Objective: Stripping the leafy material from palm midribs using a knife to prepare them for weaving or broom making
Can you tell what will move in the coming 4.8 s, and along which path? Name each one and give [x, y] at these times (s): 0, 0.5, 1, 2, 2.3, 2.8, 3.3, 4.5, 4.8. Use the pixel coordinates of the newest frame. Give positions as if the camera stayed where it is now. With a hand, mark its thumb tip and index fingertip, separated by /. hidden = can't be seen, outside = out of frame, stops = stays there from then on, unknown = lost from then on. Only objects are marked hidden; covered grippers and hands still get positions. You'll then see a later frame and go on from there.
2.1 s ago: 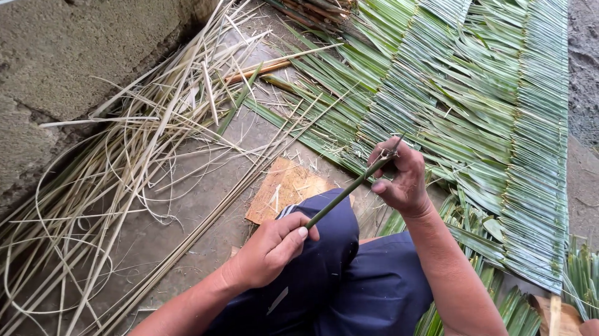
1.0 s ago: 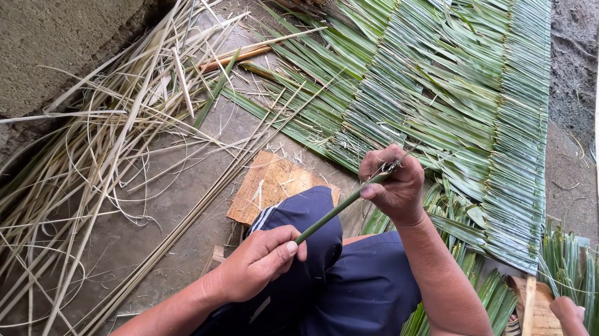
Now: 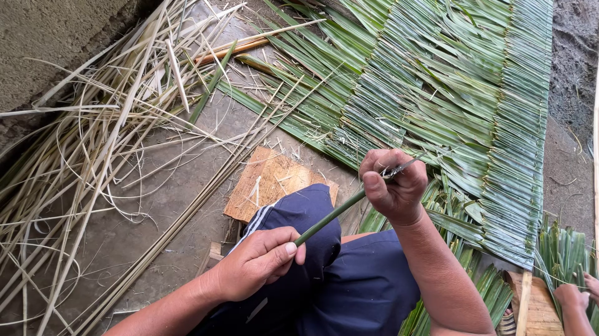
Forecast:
small knife with wooden handle: [398, 170] [389, 158] [390, 156] [420, 143] [434, 155] [423, 160] [372, 175] [384, 161] [371, 167]
long palm midrib strip: [335, 213] [331, 207] [335, 200] [370, 183] [385, 187] [382, 195] [384, 169] [371, 177] [364, 177]
left hand: [294, 247]/[297, 264] [292, 243]/[295, 260] [298, 234]/[304, 249] [302, 246]/[308, 246] [311, 239]/[316, 251] [327, 236]/[330, 251] [344, 196]/[350, 206] [333, 217]/[340, 228] [340, 205]/[344, 216]
right hand: [366, 174]/[377, 175] [355, 176]/[361, 165] [357, 176]/[370, 172] [413, 149]/[398, 155] [397, 173]/[407, 172] [385, 183]/[399, 175] [351, 190]/[362, 191] [342, 197]/[361, 179] [342, 186]/[353, 180]

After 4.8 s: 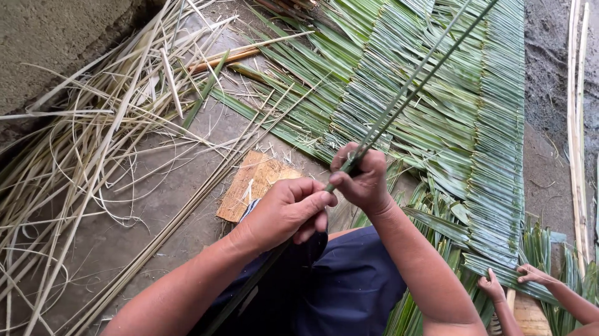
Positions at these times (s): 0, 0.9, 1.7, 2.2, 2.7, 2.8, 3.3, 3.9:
small knife with wooden handle: [353, 159] [354, 150] [382, 144] [360, 150] [379, 137] [378, 143] [353, 162] [366, 153]
long palm midrib strip: [346, 168] [346, 164] [361, 167] [346, 163] [352, 168] [349, 175] [343, 174] [348, 176]
left hand: [324, 195]/[329, 206] [327, 190]/[334, 210] [332, 203]/[341, 222] [333, 178]/[343, 192] [301, 228]/[305, 254] [307, 226]/[308, 255] [326, 195]/[333, 221] [321, 206]/[330, 231]
right hand: [326, 177]/[338, 173] [318, 184]/[337, 168] [342, 177]/[353, 162] [378, 168]/[341, 154] [356, 166]/[355, 150] [353, 175]/[353, 153] [322, 190]/[333, 174] [319, 197]/[344, 171]

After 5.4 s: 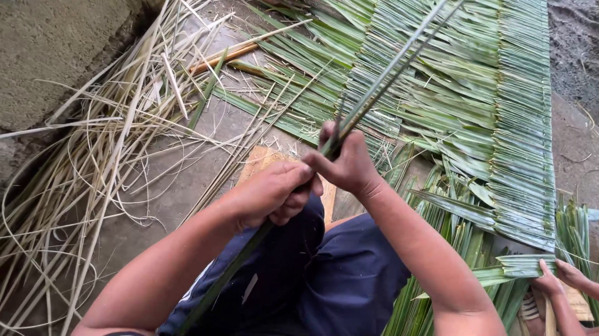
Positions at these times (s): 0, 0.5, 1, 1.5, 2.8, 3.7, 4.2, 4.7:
small knife with wooden handle: [337, 126] [409, 87] [395, 90] [350, 104] [425, 108] [398, 121] [399, 121] [384, 124]
long palm midrib strip: [328, 149] [345, 144] [349, 135] [328, 138] [385, 130] [405, 125] [405, 123] [400, 118]
left hand: [308, 166]/[312, 189] [266, 198]/[282, 210] [239, 218]/[243, 240] [269, 187]/[267, 211] [211, 210]/[205, 225] [261, 195]/[265, 202] [270, 190]/[269, 200] [281, 187]/[277, 189]
right hand: [300, 156]/[323, 153] [402, 84]/[377, 121] [368, 102]/[374, 118] [319, 125]/[339, 133] [407, 109]/[407, 124] [372, 129]/[385, 145] [379, 127]/[384, 146] [368, 127]/[371, 145]

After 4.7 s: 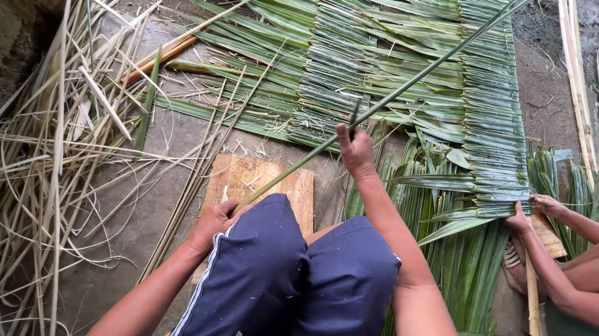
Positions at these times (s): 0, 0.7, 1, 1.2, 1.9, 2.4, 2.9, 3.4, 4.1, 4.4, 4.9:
small knife with wooden handle: [354, 119] [394, 90] [363, 111] [356, 115] [326, 143] [311, 146] [294, 159] [292, 170] [296, 193] [298, 204] [299, 211]
long palm midrib strip: [370, 112] [377, 110] [375, 107] [373, 108] [361, 116] [354, 108] [348, 107] [346, 105] [323, 105] [326, 104] [314, 93]
long palm midrib strip: hidden hidden hidden hidden hidden hidden hidden hidden [373, 92] [375, 105] [377, 103]
left hand: [248, 212]/[244, 213] [264, 191]/[267, 203] [259, 196]/[262, 211] [260, 195]/[260, 213] [267, 190]/[270, 204] [271, 185]/[271, 202] [275, 180]/[280, 194] [275, 180]/[281, 192] [259, 206]/[248, 207] [254, 204]/[256, 210] [263, 196]/[267, 209]
right hand: [336, 126]/[342, 143] [388, 96]/[375, 120] [353, 113]/[354, 133] [345, 118]/[349, 135] [315, 145]/[323, 164] [312, 144]/[315, 171] [289, 164]/[302, 180] [292, 162]/[297, 189] [297, 198]/[311, 210] [298, 209]/[308, 222] [298, 216]/[306, 227]

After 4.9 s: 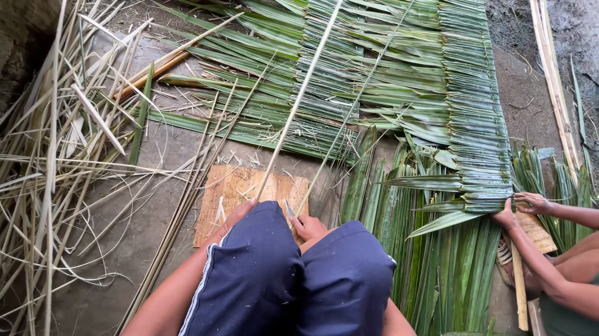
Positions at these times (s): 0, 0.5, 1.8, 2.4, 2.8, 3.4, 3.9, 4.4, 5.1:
small knife with wooden handle: [292, 214] [292, 212] [311, 178] [353, 177] [389, 172] [381, 170] [372, 153] [361, 168] [341, 248]
long palm midrib strip: [299, 98] [304, 103] [342, 84] [359, 85] [380, 117] [362, 109] [365, 116] [357, 122] [340, 119]
long palm midrib strip: [356, 103] [355, 100] [346, 85] stops
left hand: [255, 201]/[259, 214] [254, 206]/[252, 207] [265, 171]/[275, 176] [344, 173]/[330, 182] [351, 100]/[358, 121] [356, 98]/[371, 109] [362, 98]/[368, 109] [355, 98]/[359, 106] [338, 82]/[343, 87]
right hand: [290, 219]/[300, 230] [291, 217]/[301, 229] [307, 185]/[310, 191] [345, 139]/[340, 148] [384, 172]/[369, 183] [391, 162]/[369, 191] [381, 155]/[377, 183] [373, 171]/[374, 196] [360, 261]/[363, 251]

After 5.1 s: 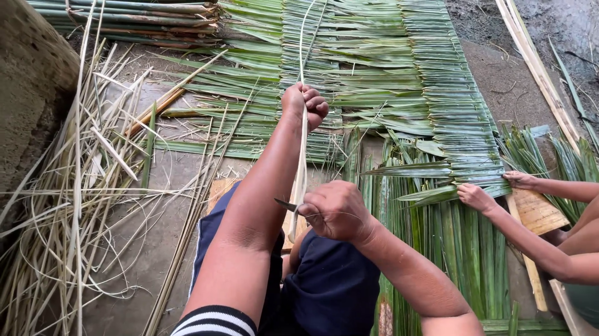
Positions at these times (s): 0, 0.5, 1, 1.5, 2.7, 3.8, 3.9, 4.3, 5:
small knife with wooden handle: [290, 206] [328, 216] [278, 190] [337, 204] [322, 177] [292, 168] [294, 168] [297, 169] [306, 165]
long palm midrib strip: [304, 117] [304, 113] [306, 116] [310, 114] [253, 90] [306, 80] [315, 80] [318, 89] [317, 104]
left hand: [297, 86]/[301, 88] [303, 88]/[303, 90] [302, 90]/[305, 91] [305, 84]/[308, 90] [244, 126]/[248, 122] [265, 155]/[271, 158] [266, 155]/[271, 162] [270, 160]/[272, 169] [249, 186]/[253, 195]
right hand: [302, 211]/[314, 211] [335, 216]/[340, 233] [289, 193]/[308, 204] [353, 179]/[320, 202] [320, 141]/[302, 152] [279, 146]/[275, 138] [280, 148]/[276, 141] [282, 148]/[283, 144] [294, 143]/[297, 140]

